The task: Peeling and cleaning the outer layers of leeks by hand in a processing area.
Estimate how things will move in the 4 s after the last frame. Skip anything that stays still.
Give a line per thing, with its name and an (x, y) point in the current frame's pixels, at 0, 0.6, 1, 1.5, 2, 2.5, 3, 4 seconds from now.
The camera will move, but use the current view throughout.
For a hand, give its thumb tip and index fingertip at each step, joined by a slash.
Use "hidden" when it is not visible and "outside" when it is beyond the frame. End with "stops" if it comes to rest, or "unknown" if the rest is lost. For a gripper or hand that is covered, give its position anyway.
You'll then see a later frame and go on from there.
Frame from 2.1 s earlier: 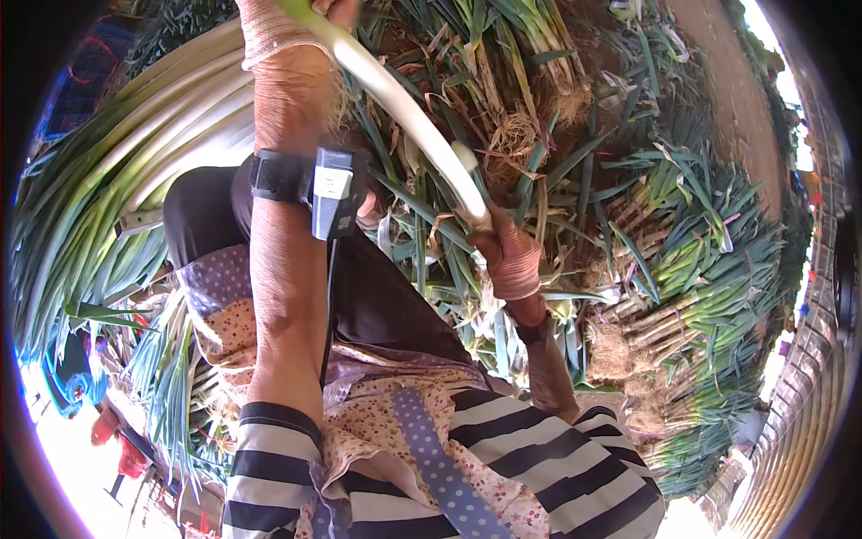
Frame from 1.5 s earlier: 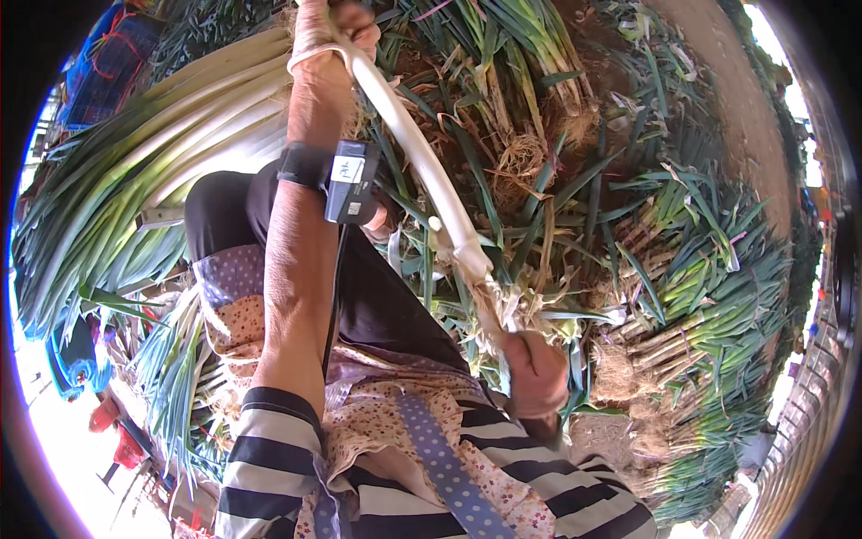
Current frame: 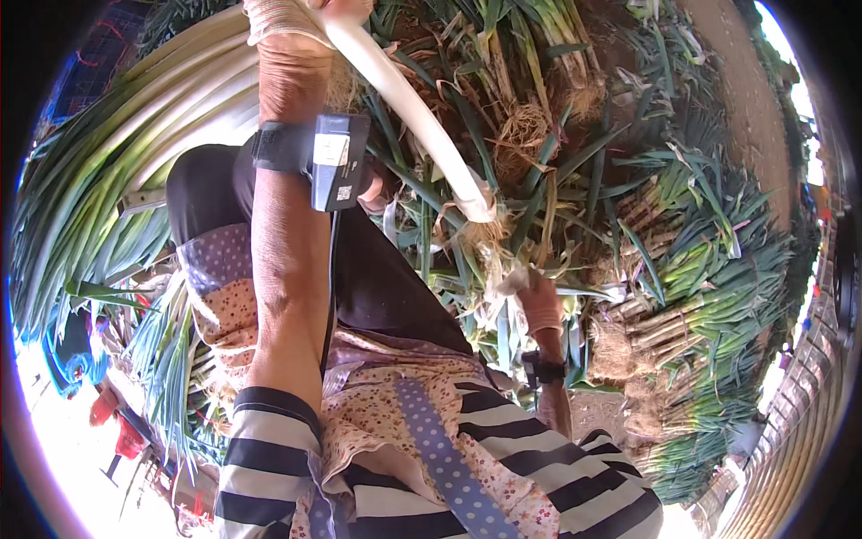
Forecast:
long peeled white leek: (357, 47) (368, 37) (357, 41) (349, 21) (348, 18) (358, 6) (393, 1) (366, 55)
right hand: (519, 282)/(527, 267) (497, 293)/(505, 284) (504, 236)/(531, 202) (509, 242)/(527, 216) (467, 97)/(498, 79) (521, 93)/(519, 85) (459, 71)/(462, 68) (483, 227)/(480, 234)

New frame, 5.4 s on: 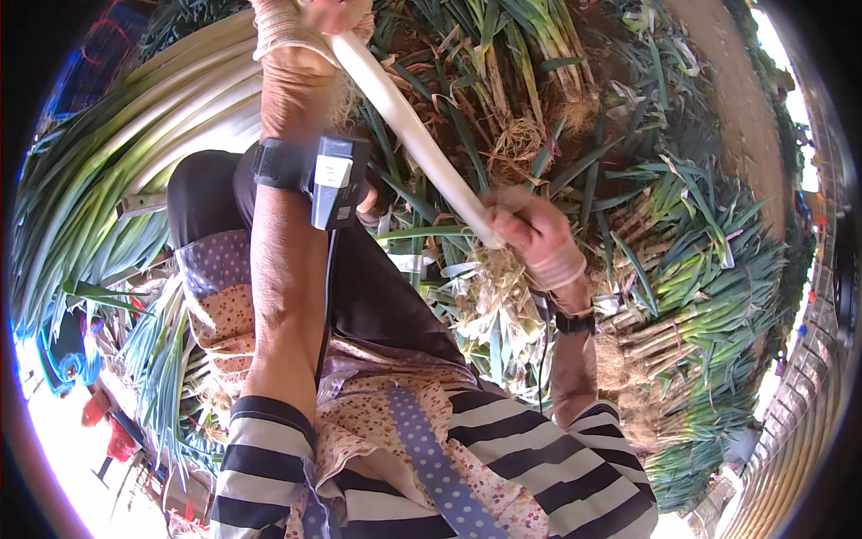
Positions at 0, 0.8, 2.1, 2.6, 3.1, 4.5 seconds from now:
long peeled white leek: (353, 57) (342, 58) (346, 40) outside (125, 14) (130, 105)
right hand: (511, 219)/(514, 197) (486, 240)/(510, 190) (525, 252)/(581, 202) (508, 304)/(520, 281) (419, 120)/(425, 77) (277, 61)/(277, 46)

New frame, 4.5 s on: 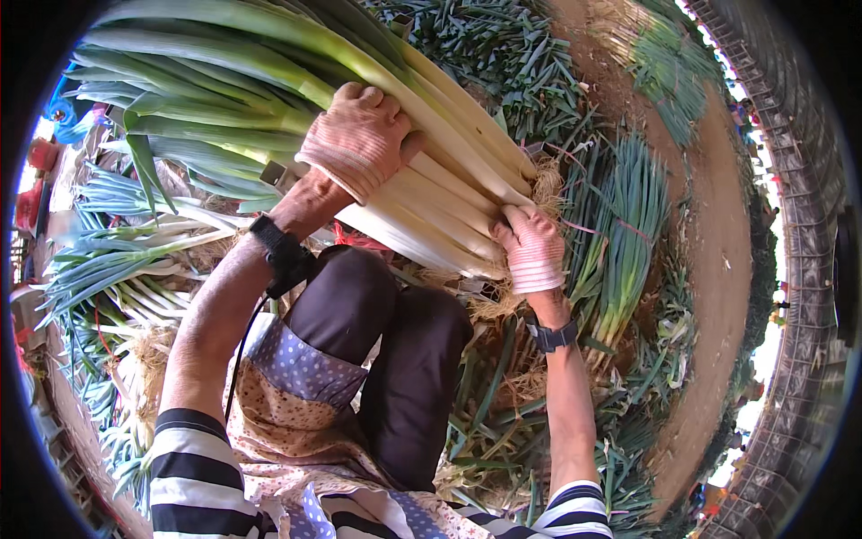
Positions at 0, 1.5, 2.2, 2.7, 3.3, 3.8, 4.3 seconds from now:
long peeled white leek: (393, 92) (370, 78) (373, 86) (377, 109) hidden hidden hidden
left hand: (415, 142)/(398, 125) (413, 132)/(385, 139) (414, 133)/(403, 129) (401, 133)/(399, 124) (415, 122)/(402, 120) (423, 126)/(407, 121) (418, 119)/(405, 116)
right hand: (494, 229)/(504, 213) (469, 175)/(499, 151) (447, 149)/(452, 149) (432, 161)/(452, 162) (633, 223)/(630, 197) (474, 216)/(515, 192) (465, 259)/(482, 234)

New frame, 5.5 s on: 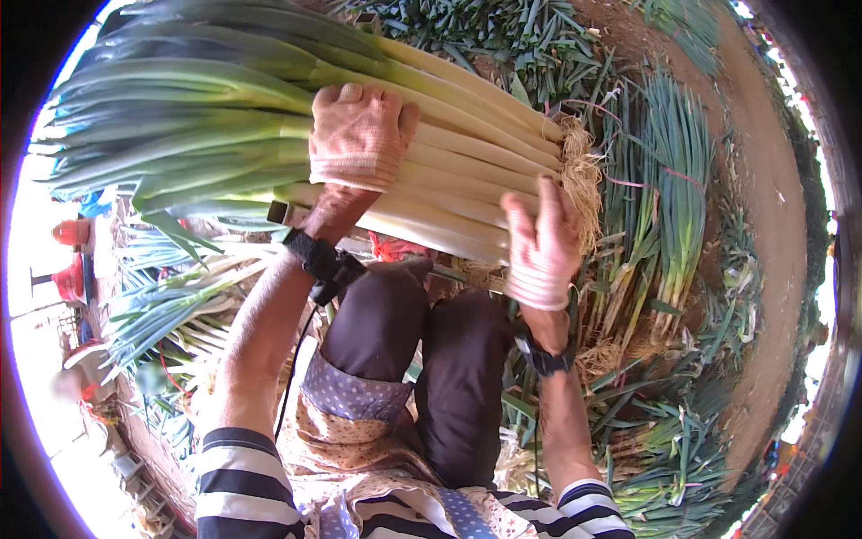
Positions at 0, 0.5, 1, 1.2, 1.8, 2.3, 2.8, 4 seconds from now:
left hand: (414, 110)/(392, 115) (411, 116)/(392, 118) (313, 112)/(321, 93) (327, 104)/(321, 88) (344, 117)/(345, 103) (355, 104)/(338, 97) (357, 102)/(351, 75) (631, 417)/(643, 410)
right hand: (508, 200)/(543, 179) (477, 158)/(497, 156) (481, 161)/(495, 161) (478, 156)/(500, 156) (475, 163)/(501, 161) (476, 161)/(508, 154) (482, 156)/(499, 155) (598, 304)/(606, 314)

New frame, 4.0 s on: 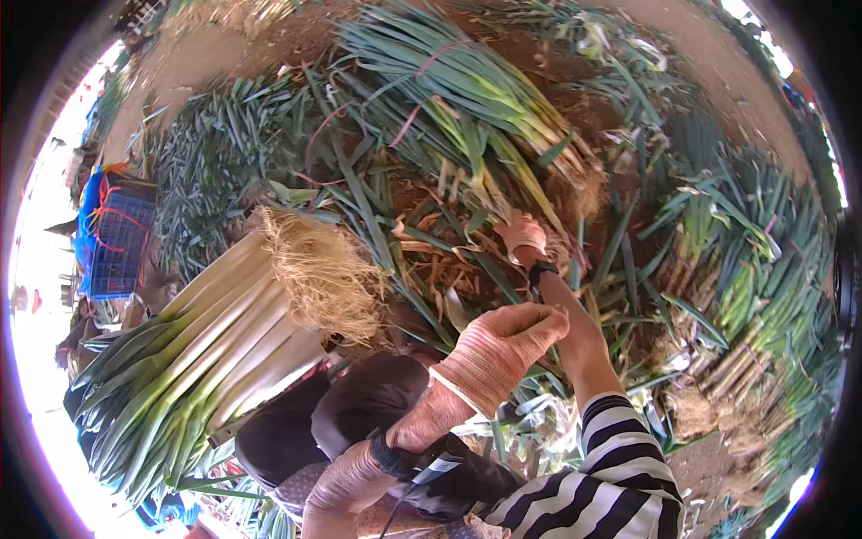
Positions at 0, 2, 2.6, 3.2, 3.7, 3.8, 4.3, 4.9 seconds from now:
leek with green leaves and dirty sheath: (478, 168) (430, 297) (493, 227) (509, 232) (507, 243) (509, 259) (474, 251) (465, 306)
left hand: (531, 336)/(543, 310) (327, 244)/(450, 263) (475, 219)/(501, 207) (511, 228)/(525, 233) (514, 290)/(528, 276) (546, 339)/(547, 322) (460, 237)/(477, 210) (368, 249)/(490, 212)
right hand: (489, 225)/(510, 218) (569, 365)/(572, 363) (533, 353)/(561, 325) (543, 353)/(572, 329) (550, 385)/(547, 358) (554, 410)/(542, 385) (524, 404)/(524, 389) (492, 371)/(487, 351)

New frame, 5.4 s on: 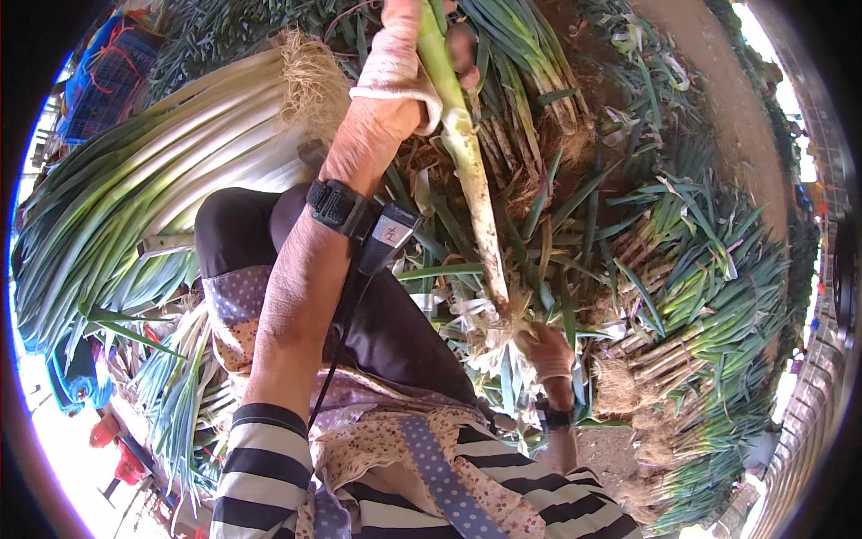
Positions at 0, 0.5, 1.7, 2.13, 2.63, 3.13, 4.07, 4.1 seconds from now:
leek with green leaves and dirty sheath: (447, 92) (489, 107) (422, 107) (398, 85) (398, 80) (499, 86) (416, 89) (412, 87)
left hand: outside/(451, 15) (498, 51)/(490, 36) outside/(414, 3) outside/(419, 16) (311, 0)/(430, 7) (521, 103)/(546, 133) outside/(379, 9) outside/(378, 11)
right hand: (521, 328)/(534, 320) (472, 153)/(508, 127) (558, 284)/(555, 265) (479, 153)/(471, 150) (451, 190)/(479, 172) (515, 192)/(473, 216) (443, 283)/(455, 272) (453, 286)/(463, 275)

